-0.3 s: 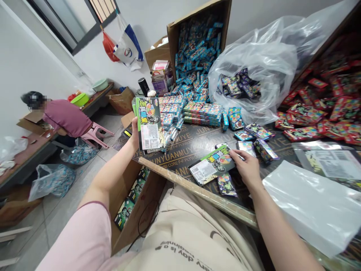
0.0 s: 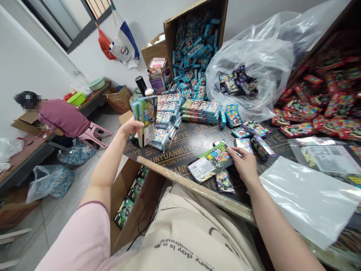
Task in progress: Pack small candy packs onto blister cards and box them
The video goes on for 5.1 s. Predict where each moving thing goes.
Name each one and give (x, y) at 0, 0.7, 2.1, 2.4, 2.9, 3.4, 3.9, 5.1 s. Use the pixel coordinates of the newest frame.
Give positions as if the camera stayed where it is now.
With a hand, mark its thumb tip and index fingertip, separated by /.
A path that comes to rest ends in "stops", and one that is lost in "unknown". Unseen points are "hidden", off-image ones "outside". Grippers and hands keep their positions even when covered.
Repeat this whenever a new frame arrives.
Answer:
bunch of filled candy blister cards: (146, 120) (150, 136) hidden (149, 128) (150, 132) stops
filled candy blister card: (210, 162) (210, 162) (211, 162) (208, 161) (210, 163) (211, 162) (214, 158) (193, 118)
left hand: (146, 123)/(153, 115) (151, 144)/(158, 130) unknown
right hand: (227, 148)/(226, 149) (228, 148)/(226, 149) (228, 147)/(227, 148) (229, 148)/(227, 149) (229, 148)/(226, 149) (231, 148)/(227, 149) (245, 146)/(235, 146) (220, 166)/(216, 164)

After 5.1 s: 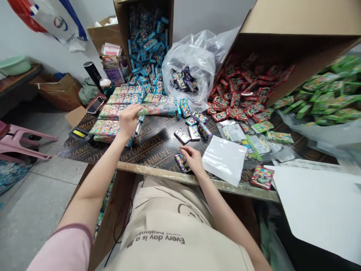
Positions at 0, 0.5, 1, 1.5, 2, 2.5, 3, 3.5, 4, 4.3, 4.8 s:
filled candy blister card: (157, 110) (168, 98) (169, 96) (163, 98) stops
whitish clear plastic sleeves: (225, 159) (225, 159) (227, 157) (186, 160) (234, 153) (225, 161) (225, 158) (213, 147) (208, 152) (210, 151) (217, 154)
green printed card in clear sleeve: (234, 132) (234, 132) (234, 132) (234, 132) (234, 132) (234, 132) (256, 147) (230, 155) (231, 156) (241, 131) (187, 156)
purple candy pack: (182, 162) (184, 162) (192, 160) (192, 161) (193, 162) (189, 162) (198, 162) stops
left hand: (137, 113)/(145, 107) (156, 102)/(159, 102) (176, 104)/(170, 89) (193, 151)/(190, 139) (184, 164)/(180, 150) (184, 159)/(179, 144) (197, 153)/(193, 138) (203, 170)/(205, 154) (200, 172)/(202, 162) (200, 172)/(202, 163) (215, 177)/(207, 144)
right hand: (181, 149)/(179, 148) (182, 151)/(179, 150) (240, 158)/(256, 153) (206, 186)/(199, 178) (252, 168)/(265, 159) (241, 155)/(255, 149) (265, 150)/(261, 149) (234, 154)/(229, 148) (220, 153)/(225, 142) (242, 150)/(238, 144) (222, 179)/(210, 166)

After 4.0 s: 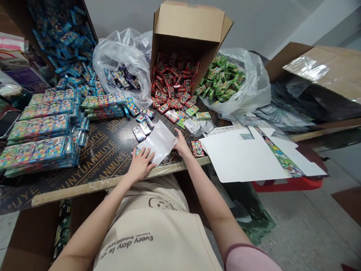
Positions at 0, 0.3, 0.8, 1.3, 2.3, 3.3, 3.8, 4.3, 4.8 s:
green printed card in clear sleeve: (176, 140) (175, 118) (134, 155) (133, 160) (132, 163) (130, 175) (129, 193) (126, 189) (124, 184)
left hand: (155, 163)/(156, 154) (155, 163)/(156, 154) (155, 167)/(147, 138) (136, 170)/(120, 145) (136, 165)/(125, 150) (130, 170)/(120, 144) unknown
right hand: (167, 141)/(169, 130) (178, 133)/(175, 130) (164, 164)/(152, 157) (143, 169)/(141, 167) (138, 161)/(141, 152) (127, 174)/(132, 181) (127, 204)/(131, 185) (125, 194)/(126, 171) (126, 182)/(129, 162)

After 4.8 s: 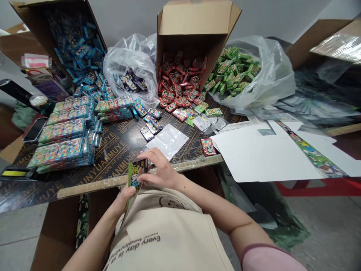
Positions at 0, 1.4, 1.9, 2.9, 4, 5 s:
green printed card in clear sleeve: (134, 181) (134, 176) (134, 179) (152, 143) (147, 153) (118, 142)
left hand: (133, 184)/(143, 179) (137, 176)/(149, 168) (137, 167)/(143, 167) (149, 154)/(149, 152) (147, 153)/(147, 149) (100, 141)/(96, 139)
right hand: (136, 178)/(138, 159) (137, 174)/(140, 166) (142, 153)/(144, 138) (151, 138)/(154, 133) (154, 147)/(149, 144) (152, 121)/(151, 115)

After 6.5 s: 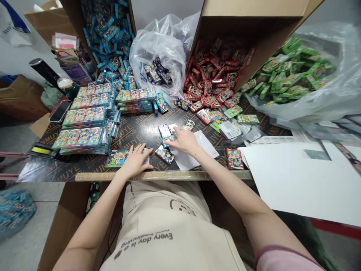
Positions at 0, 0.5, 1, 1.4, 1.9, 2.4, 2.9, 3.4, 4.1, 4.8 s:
green printed card in clear sleeve: (130, 158) (136, 161) (141, 157) (145, 158) (148, 157) (143, 154) (139, 155) (143, 159) (147, 157) (140, 152)
blue candy pack: (168, 142) (169, 149) (172, 146) (172, 157) (163, 156) hidden hidden hidden hidden hidden
purple candy pack: (165, 155) (165, 155) (165, 155) (165, 155) (165, 155) (165, 155) (165, 155) (165, 155) (171, 161) (164, 131)
purple candy pack: (173, 130) (173, 130) (173, 130) (173, 130) (173, 130) (178, 126) (170, 158) (173, 153) (164, 153) hidden
left hand: (151, 166)/(152, 149) (151, 168)/(157, 151) (157, 165)/(160, 142) (163, 167)/(164, 138) (163, 163)/(156, 132) (159, 161)/(151, 132) (156, 160)/(146, 132) (161, 166)/(156, 136) (164, 165)/(153, 132) (155, 159)/(140, 130)
right hand: (165, 141)/(173, 130) (180, 149)/(161, 143) (172, 154)/(171, 129) (173, 168)/(166, 147) (167, 161)/(162, 142) (179, 134)/(174, 120) (167, 166)/(168, 143) (175, 160)/(174, 141) (168, 163)/(164, 144) (187, 121)/(184, 105)

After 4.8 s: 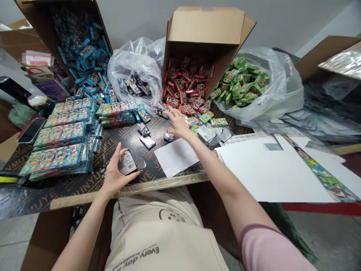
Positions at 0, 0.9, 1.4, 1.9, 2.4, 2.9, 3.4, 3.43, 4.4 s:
green printed card in clear sleeve: (121, 166) (129, 170) (136, 167) (127, 171) (123, 171) (125, 169) (131, 166) (130, 165) (120, 165)
red candy pack: (186, 120) (154, 165) hidden hidden hidden hidden hidden hidden hidden
green candy pack: (219, 122) (219, 122) (219, 122) (213, 116) (146, 165) (158, 164) (152, 162) (151, 161) hidden
left hand: (138, 170)/(120, 143) (150, 175)/(138, 146) (151, 171)/(136, 142) (149, 165)/(144, 150) (147, 160)/(139, 148) (143, 177)/(139, 152) (142, 174)/(135, 146) (142, 173)/(134, 145) (136, 161)/(132, 150)
right hand: (166, 129)/(162, 115) (157, 174)/(149, 156) (163, 158)/(159, 141) (207, 125)/(217, 111) (156, 180)/(157, 166) (156, 177)/(154, 152) (148, 174)/(149, 147) (147, 172)/(150, 146) (247, 147)/(243, 130)

